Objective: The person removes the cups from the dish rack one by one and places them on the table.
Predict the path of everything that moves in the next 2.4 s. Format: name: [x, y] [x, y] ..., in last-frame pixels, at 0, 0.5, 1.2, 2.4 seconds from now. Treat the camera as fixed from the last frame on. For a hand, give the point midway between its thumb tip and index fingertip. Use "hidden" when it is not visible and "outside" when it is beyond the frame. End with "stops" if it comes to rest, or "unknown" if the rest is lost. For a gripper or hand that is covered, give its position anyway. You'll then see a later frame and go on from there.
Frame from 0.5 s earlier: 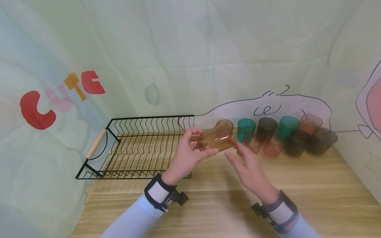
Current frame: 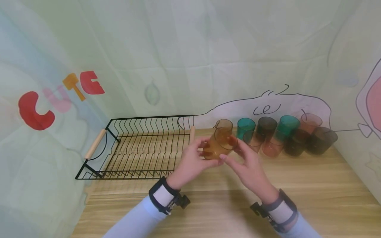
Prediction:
amber translucent cup: [218, 145] [220, 150] [221, 147] [226, 146]
left hand: [211, 148] [212, 155] [203, 147] [175, 145]

